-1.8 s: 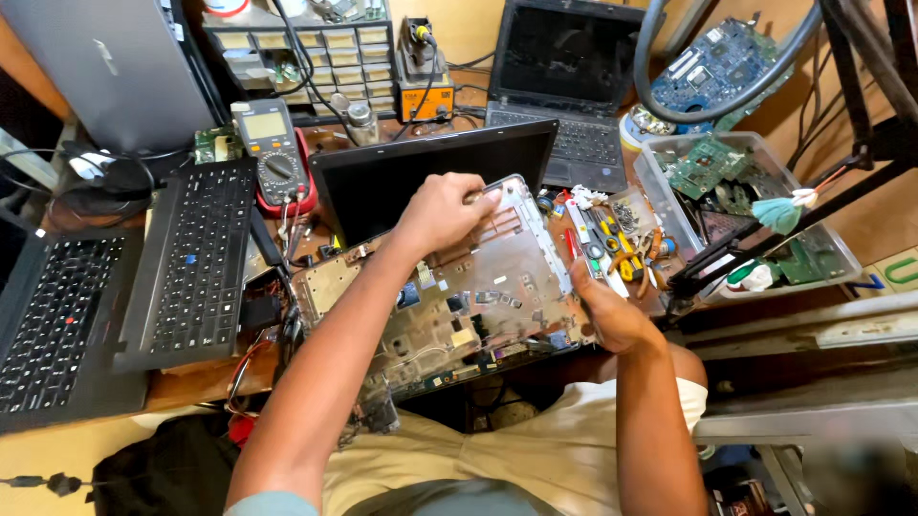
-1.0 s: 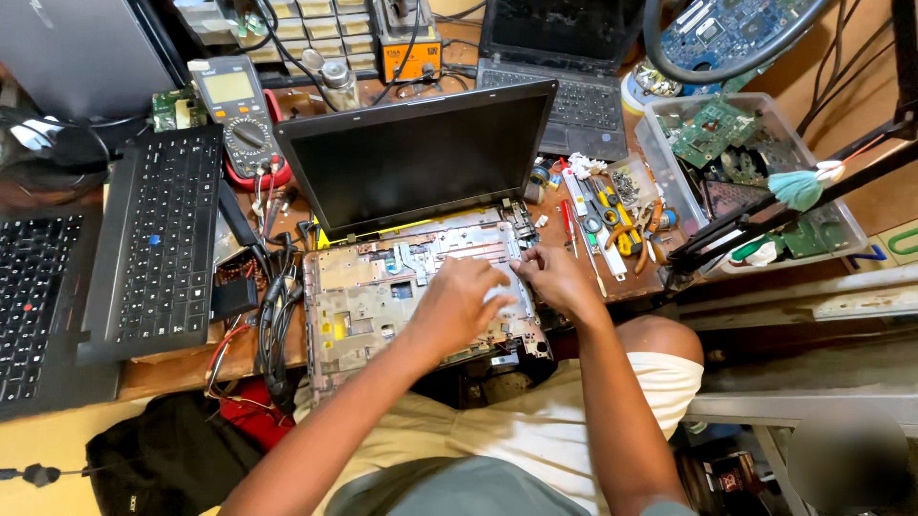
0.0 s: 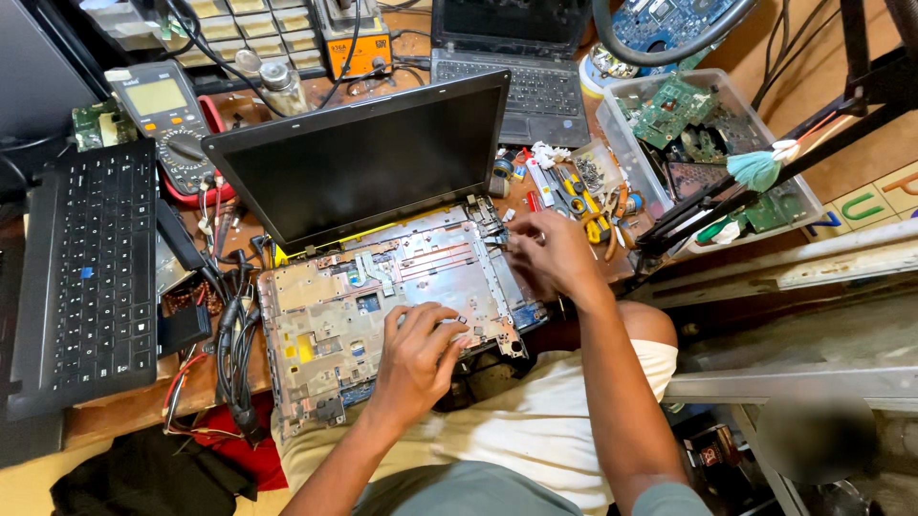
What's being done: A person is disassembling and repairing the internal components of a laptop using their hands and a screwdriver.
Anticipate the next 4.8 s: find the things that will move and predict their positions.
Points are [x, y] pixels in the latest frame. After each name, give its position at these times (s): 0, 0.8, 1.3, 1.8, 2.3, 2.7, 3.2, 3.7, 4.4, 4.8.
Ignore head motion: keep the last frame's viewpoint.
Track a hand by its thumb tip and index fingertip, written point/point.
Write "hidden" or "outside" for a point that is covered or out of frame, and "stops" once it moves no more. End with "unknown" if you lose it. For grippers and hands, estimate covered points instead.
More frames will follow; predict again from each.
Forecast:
metal laptop chassis plate: [387, 317] [396, 285] [390, 276] [389, 274] [374, 277] [383, 278] [397, 309] [385, 315] stops
white flat ribbon cable: hidden hidden hidden [504, 278] [498, 270] [494, 250] [507, 249] [458, 265] [447, 274] [445, 267]
left hand: [469, 343]/[468, 337] [405, 323]/[410, 276] [394, 317]/[395, 272] [376, 321]/[387, 270] [347, 349]/[365, 278] [378, 324]/[381, 276] [435, 348]/[446, 298] [491, 406]/[484, 362] [476, 360]/[472, 347] [425, 311]/[421, 294]
right hand: [514, 238]/[511, 223] [488, 203]/[479, 217] [444, 268]/[446, 272] [437, 281]/[442, 285] [442, 280]/[445, 282] [475, 263]/[474, 259] [489, 257]/[492, 250] [452, 293]/[460, 295] [460, 301]/[469, 305] [450, 296]/[450, 276]

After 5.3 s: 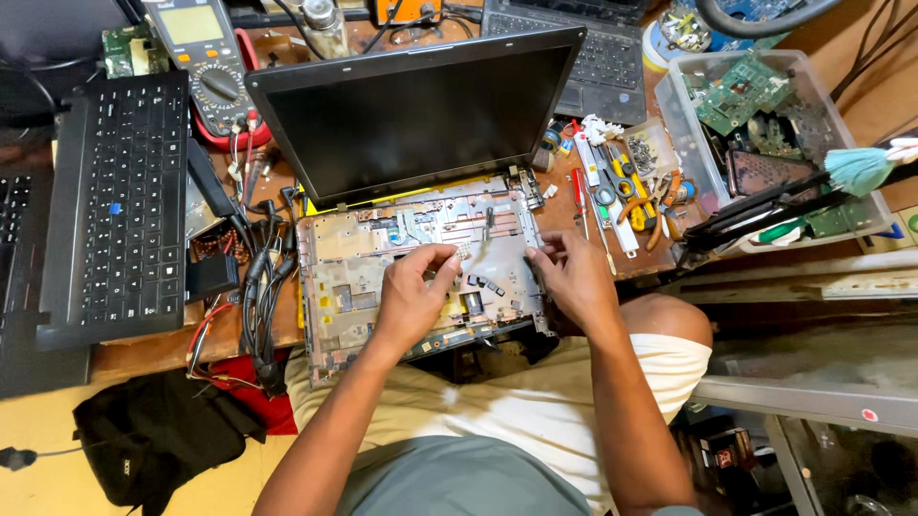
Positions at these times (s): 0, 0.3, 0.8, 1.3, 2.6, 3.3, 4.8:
white flat ribbon cable: [483, 244] [499, 258] [493, 264] [503, 263] [530, 282] [539, 283] [498, 273]
left hand: [454, 261]/[461, 257] [456, 263]/[471, 255] [475, 280]/[468, 260] [479, 263]/[482, 256] [497, 288]/[511, 279] [527, 286]/[529, 284] [473, 257]/[463, 233]
right hand: [527, 248]/[542, 237] [524, 239]/[529, 225] [533, 252]/[526, 243] [534, 268]/[524, 255] [554, 304]/[552, 293] [567, 297]/[558, 288] [533, 283]/[532, 269]

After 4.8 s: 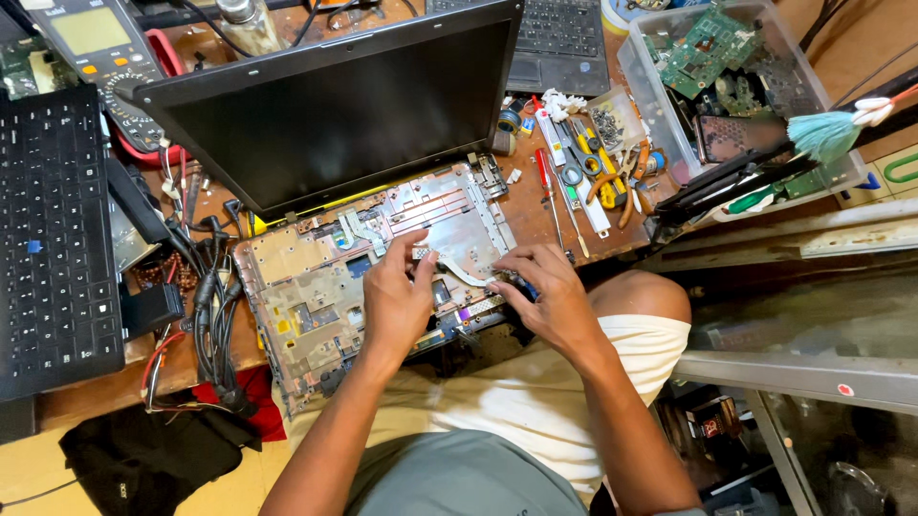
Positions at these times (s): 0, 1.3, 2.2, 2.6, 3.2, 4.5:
white flat ribbon cable: [459, 271] [445, 270] [439, 271] [445, 281] stops
left hand: [431, 257]/[418, 231] [390, 269]/[398, 258] [407, 280]/[416, 273] [408, 296]/[420, 278] [423, 297]/[424, 283] [446, 320]/[424, 275]
right hand: [496, 278]/[493, 263] [479, 279]/[473, 266] [467, 279]/[461, 271] [459, 296]/[452, 276] stops

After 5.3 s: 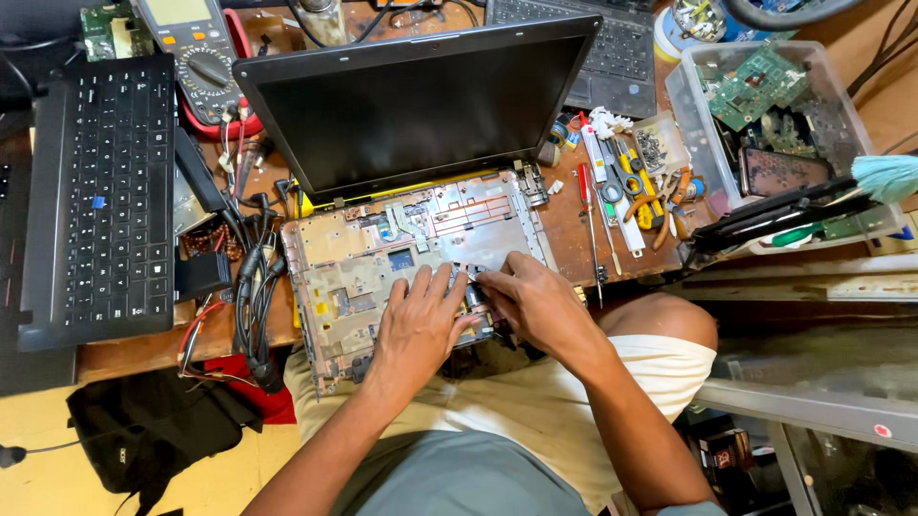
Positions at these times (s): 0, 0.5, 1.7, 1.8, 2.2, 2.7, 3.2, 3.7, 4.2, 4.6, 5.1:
white flat ribbon cable: [475, 274] [473, 273] [491, 277] [491, 276] [491, 275] [495, 274] stops
left hand: [478, 315]/[463, 276] [478, 314]/[463, 277] [475, 311]/[464, 267] [476, 312]/[468, 267] [478, 310]/[484, 272] [476, 307]/[488, 270] [475, 310]/[487, 272] [474, 308]/[488, 272] [474, 309]/[461, 268] stops
right hand: [492, 294]/[484, 286] [494, 285]/[480, 288] [488, 283]/[501, 268] [498, 288]/[508, 273] [499, 295]/[504, 291] [505, 285]/[505, 277] [511, 282]/[506, 278] [511, 281]/[506, 277] [514, 284]/[513, 274] [533, 282]/[528, 274] [538, 281]/[529, 276]

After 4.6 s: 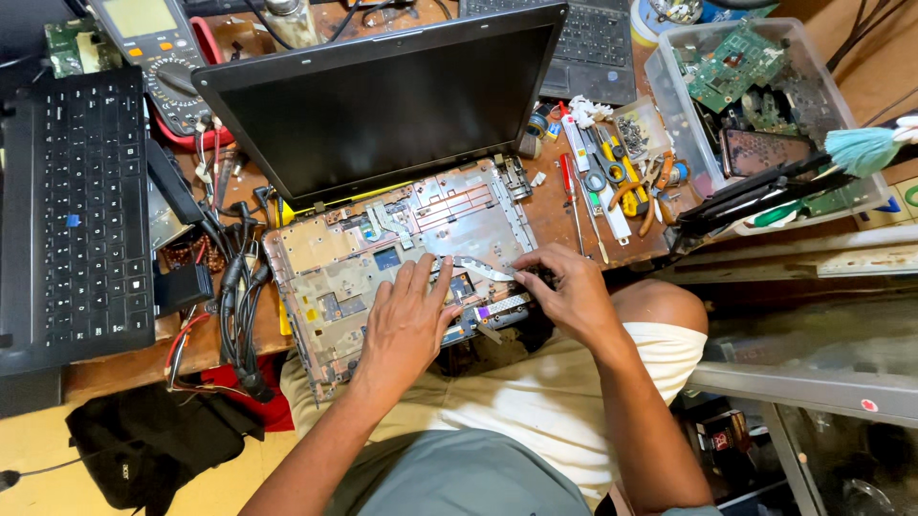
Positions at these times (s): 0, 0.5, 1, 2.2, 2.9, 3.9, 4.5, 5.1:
white flat ribbon cable: [482, 268] [483, 269] [485, 269] [499, 270] [515, 272] [528, 275] [521, 278] [481, 278]
left hand: [458, 306]/[447, 266] [457, 306]/[450, 264] [462, 304]/[454, 262] [497, 273]/[494, 271] [502, 282]/[497, 282] [510, 289]/[522, 278] [492, 295]/[508, 283] [369, 285]/[320, 259]
right hand: [518, 276]/[513, 269] [523, 275]/[514, 271] [525, 272]/[526, 253] [514, 265]/[513, 262] [533, 269]/[527, 258] [541, 284]/[537, 266] [537, 282]/[529, 265] [535, 289]/[534, 275]

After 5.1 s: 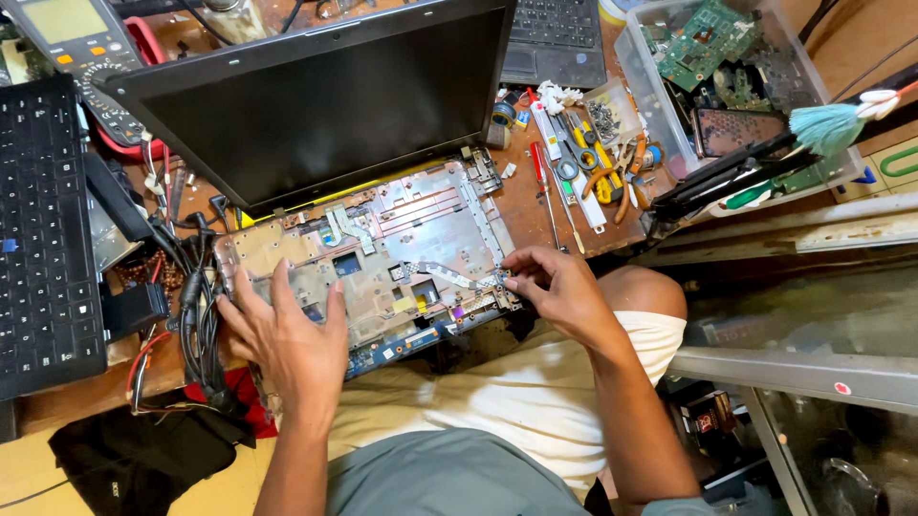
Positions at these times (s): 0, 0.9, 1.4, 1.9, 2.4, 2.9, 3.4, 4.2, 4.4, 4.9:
white flat ribbon cable: [452, 277] [486, 289] [486, 287] [492, 287] stops
left hand: [333, 291]/[280, 268] [490, 294]/[488, 284] [490, 294]/[488, 280] [488, 285]/[488, 277] [493, 292]/[490, 283] stops
right hand: [508, 285]/[506, 271] [509, 294]/[503, 286] [506, 291]/[501, 285] [523, 286]/[515, 270] [521, 300]/[513, 284] [517, 307]/[512, 290] [506, 321]/[508, 311] [511, 328]/[509, 303] stops

